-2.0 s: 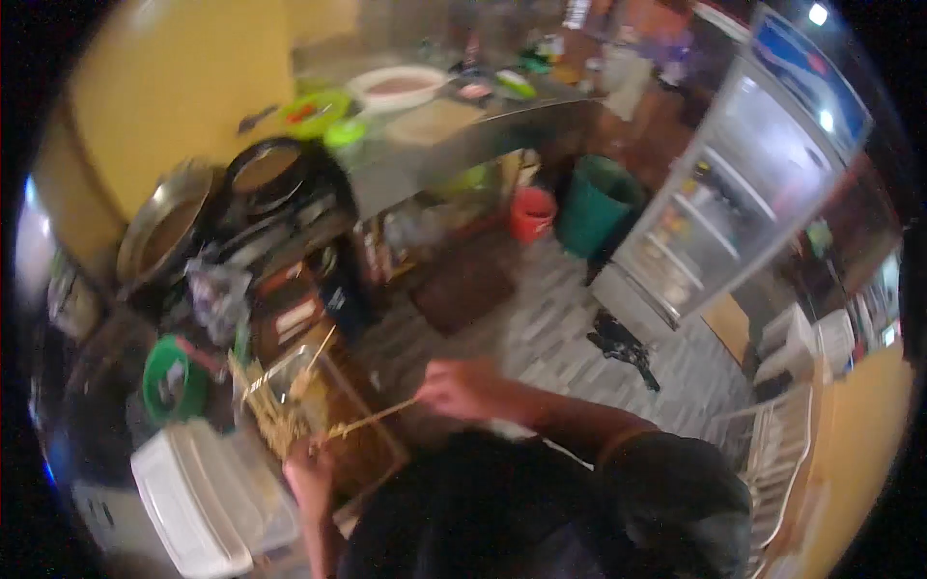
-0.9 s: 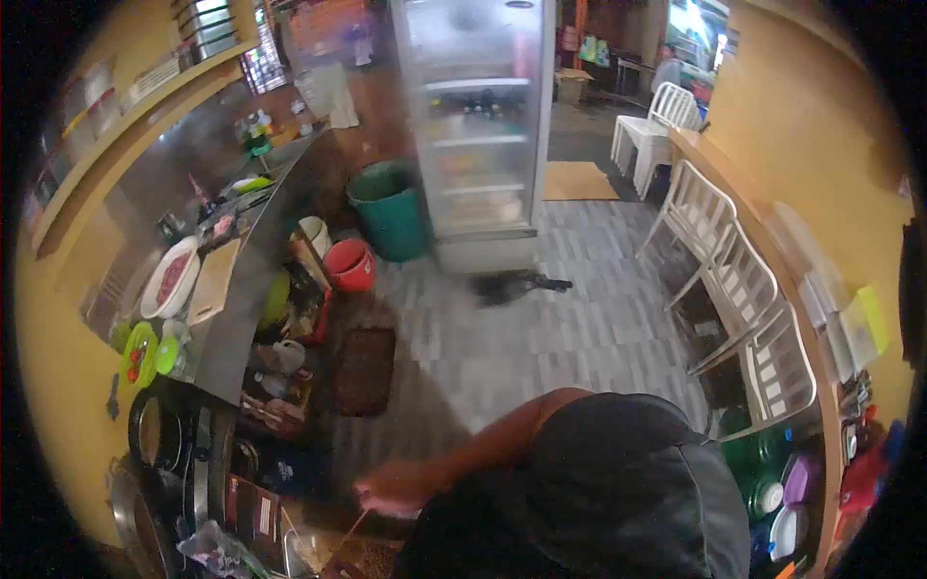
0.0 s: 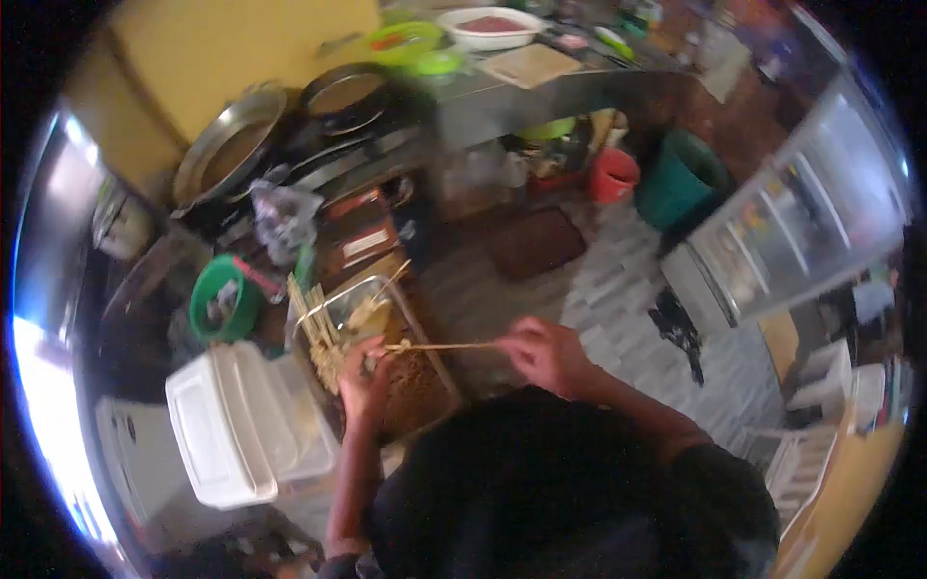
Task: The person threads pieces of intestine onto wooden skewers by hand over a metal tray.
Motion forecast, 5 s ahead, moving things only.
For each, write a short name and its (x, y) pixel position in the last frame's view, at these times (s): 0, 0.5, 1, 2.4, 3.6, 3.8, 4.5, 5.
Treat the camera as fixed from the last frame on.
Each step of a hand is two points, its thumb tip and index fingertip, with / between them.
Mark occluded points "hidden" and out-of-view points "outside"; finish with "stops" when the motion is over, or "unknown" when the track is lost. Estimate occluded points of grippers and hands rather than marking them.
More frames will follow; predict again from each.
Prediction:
wooden skewer: (446, 346) (424, 321) (426, 348) (422, 353) (411, 355) (404, 352) (424, 340) (426, 352)
long pale intestine strand: (397, 347) (381, 333) (381, 361) (374, 362) (362, 358) (372, 357) (375, 351) (380, 364)
left hand: (390, 358)/(382, 347) (394, 363)/(397, 361) (366, 375)/(360, 365) (357, 377)/(351, 364) (359, 367)/(353, 363) (380, 375)/(376, 366) (353, 363)/(356, 362) (357, 378)/(357, 369)
right hand: (511, 357)/(501, 348) (498, 320)/(487, 315) (505, 328)/(496, 322) (497, 348)/(484, 341) (469, 364)/(461, 355) (472, 357)/(463, 353) (501, 333)/(490, 329) (504, 336)/(491, 334)

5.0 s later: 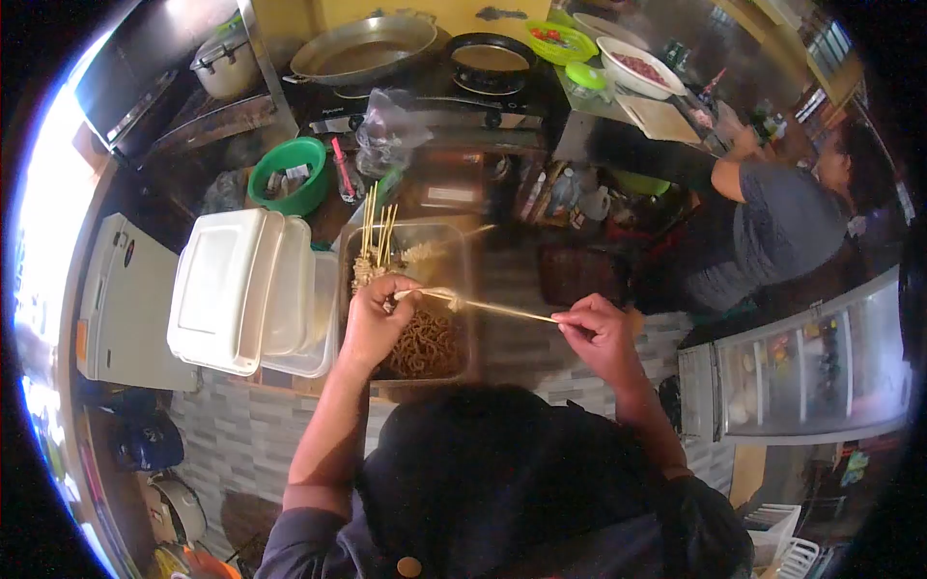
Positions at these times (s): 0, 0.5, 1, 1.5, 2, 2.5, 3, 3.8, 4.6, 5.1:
wooden skewer: (490, 305) (487, 307) (468, 298) (473, 297) (468, 299) (464, 303) (462, 323) (467, 324) (463, 316) (448, 314)
long pale intestine strand: (442, 295) (439, 296) (430, 283) (432, 289) (428, 291) (425, 294) (423, 321) (431, 320) (420, 308) (412, 298)
left hand: (413, 297)/(416, 290) (414, 300)/(414, 296) (416, 297)/(416, 286) (405, 294)/(397, 268) (402, 291)/(396, 263) (398, 291)/(387, 261) (399, 319)/(401, 273) (403, 318)/(408, 310) (395, 306)/(397, 297) (408, 299)/(388, 281)
right hand: (565, 325)/(557, 317) (560, 332)/(552, 322) (537, 328)/(530, 317) (543, 315)/(536, 308) (538, 318)/(532, 309) (534, 323)/(527, 312) (531, 330)/(526, 324) (527, 340)/(522, 333) (530, 335)/(525, 328) (512, 341)/(506, 334)

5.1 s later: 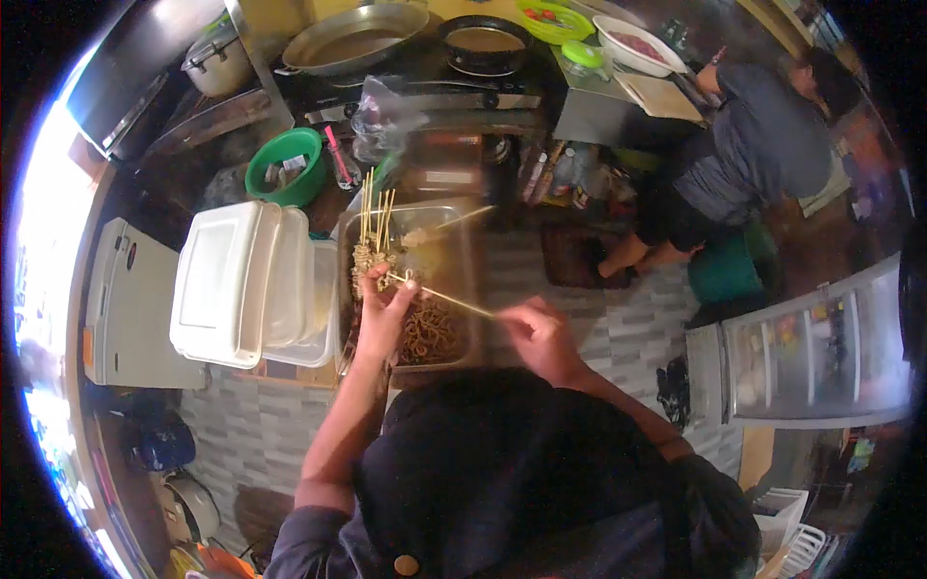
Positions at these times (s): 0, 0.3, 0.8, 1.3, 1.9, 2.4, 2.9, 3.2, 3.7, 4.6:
wooden skewer: (446, 297) (442, 299) (435, 306) (440, 313) (448, 301) (451, 297) (451, 304) (453, 316) (452, 317) (464, 307)
long pale intestine strand: (410, 282) (410, 284) (408, 289) (415, 300) (429, 293) (432, 291) (432, 300) (431, 313) (430, 316) (444, 306)
left hand: (405, 283)/(385, 265) (416, 291)/(395, 261) (414, 294)/(393, 267) (394, 291)/(392, 287) (410, 306)/(409, 302) (387, 289)/(381, 285) (386, 293)/(387, 294) (385, 308)/(390, 307) (413, 321)/(415, 316) (395, 308)/(395, 304)
right hand: (513, 323)/(507, 315) (504, 327)/(501, 318) (498, 338)/(496, 328) (495, 342)/(491, 333) (507, 328)/(503, 321) (521, 317)/(511, 308) (522, 316)/(511, 308) (521, 325)/(509, 318) (519, 325)/(508, 318) (538, 315)/(526, 307)

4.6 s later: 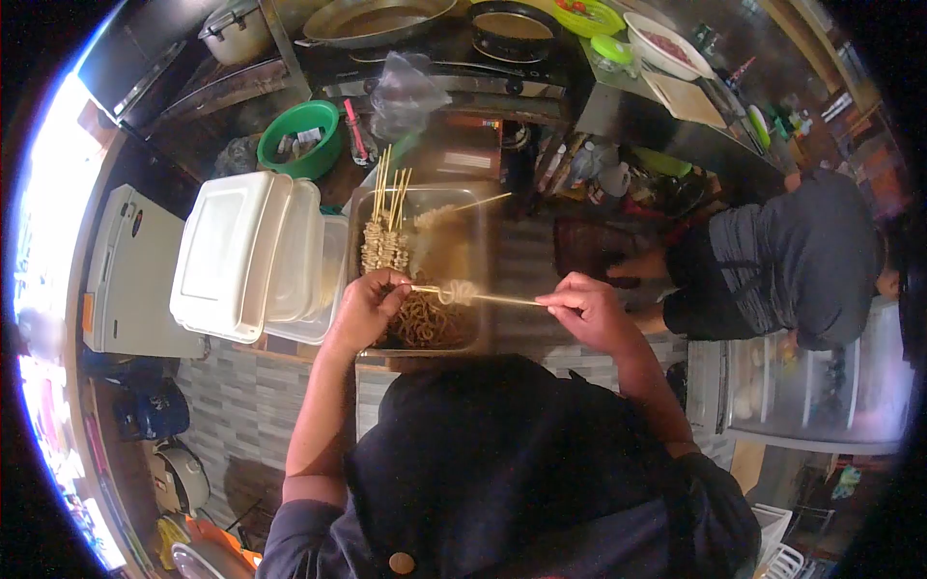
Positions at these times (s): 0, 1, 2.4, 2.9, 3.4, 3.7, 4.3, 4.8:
wooden skewer: (478, 295) (462, 285) (470, 305) (465, 301) (475, 286) (475, 285) (475, 286) (463, 276)
long pale intestine strand: (456, 292) (439, 275) (444, 302) (438, 299) (451, 284) (451, 283) (452, 284) (439, 269)
left hand: (406, 290)/(406, 286) (397, 276)/(392, 275) (399, 292)/(405, 295) (425, 299)/(425, 299) (407, 279)/(406, 278) (406, 280)/(404, 282) (407, 278)/(401, 277) (401, 271)/(393, 271)
right hand: (553, 309)/(542, 300) (529, 313)/(520, 302) (544, 311)/(533, 304) (537, 309)/(526, 303) (548, 294)/(536, 286) (547, 294)/(535, 287) (548, 295)/(537, 287) (533, 297)/(523, 287)

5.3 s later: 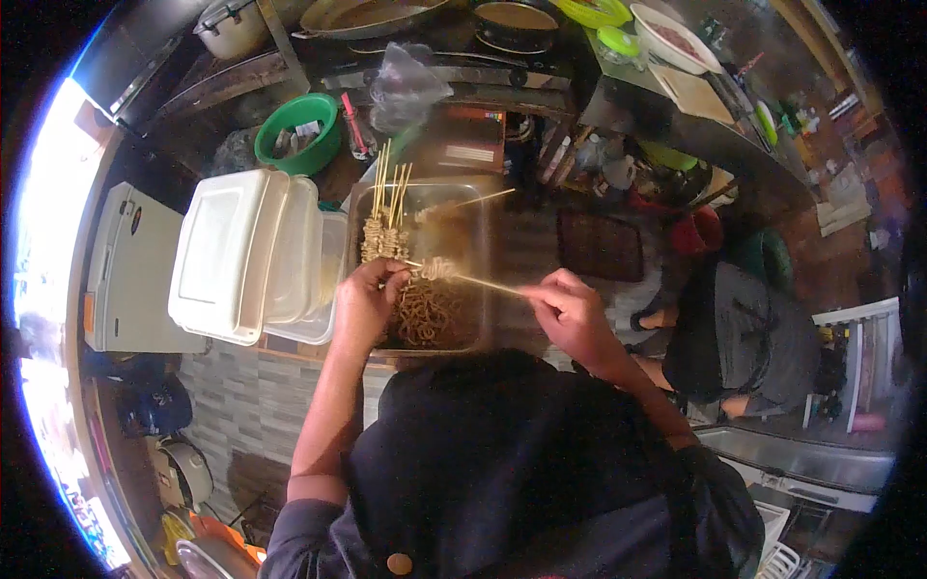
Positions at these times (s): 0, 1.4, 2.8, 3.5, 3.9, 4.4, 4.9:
wooden skewer: (466, 279) (460, 311) (450, 288) (436, 282) (439, 280) (436, 281) (430, 279)
long pale intestine strand: (439, 269) (439, 308) (417, 276) (412, 268) (417, 269) (431, 280) (429, 279)
left hand: (405, 277)/(404, 270) (415, 305)/(418, 305) (380, 273)/(380, 273) (401, 268)/(395, 272) (393, 256)/(391, 260) (418, 271)/(409, 278) (446, 289)/(423, 261)
right hand: (533, 303)/(526, 291) (534, 317)/(524, 311) (521, 319)/(512, 305) (509, 316)/(500, 305) (503, 319)/(495, 310) (498, 317)/(494, 307) (491, 314)/(484, 304)

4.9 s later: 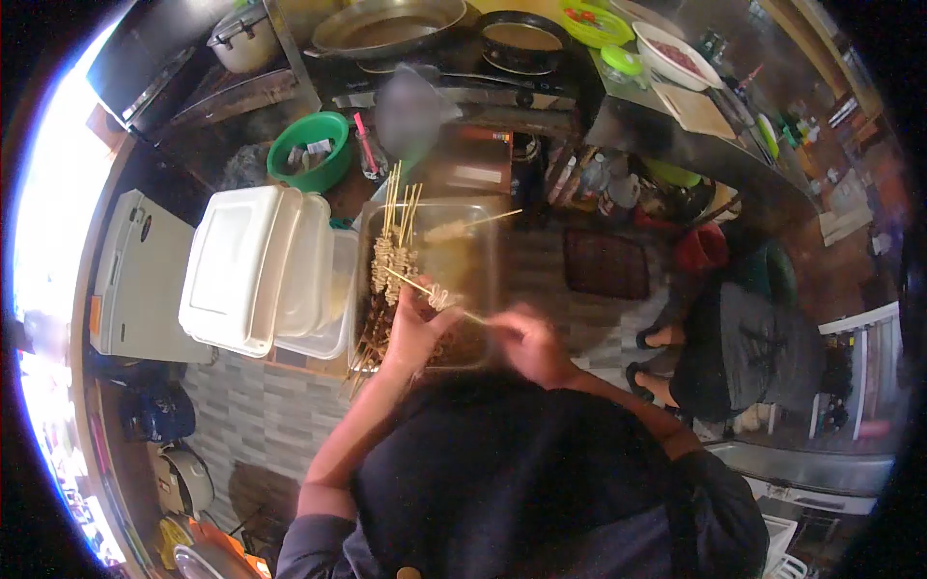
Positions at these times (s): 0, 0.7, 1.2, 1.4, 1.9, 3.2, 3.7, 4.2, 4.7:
wooden skewer: (440, 297) (436, 304) (441, 302) (439, 302) (486, 290) (463, 303) (470, 303) (466, 308) (465, 309)
long pale intestine strand: (439, 297) (443, 307) (452, 309) (450, 311) (492, 296) (472, 307) stops
pale intestine strand: hidden hidden hidden hidden (429, 296) (413, 283) stops
left hand: (455, 306)/(433, 279) (445, 303)/(425, 274) (443, 302)/(419, 265) (443, 297)/(419, 256) (456, 334)/(464, 316) (409, 284)/(425, 286) (410, 282)/(423, 284) (408, 286)/(415, 284) (403, 286)/(414, 283)
right hand: (499, 331)/(492, 321) (492, 340)/(488, 330) (492, 342)/(487, 330) (494, 340)/(489, 331) (532, 333)/(528, 325) (519, 338)/(515, 329) (529, 334)/(525, 327) stops

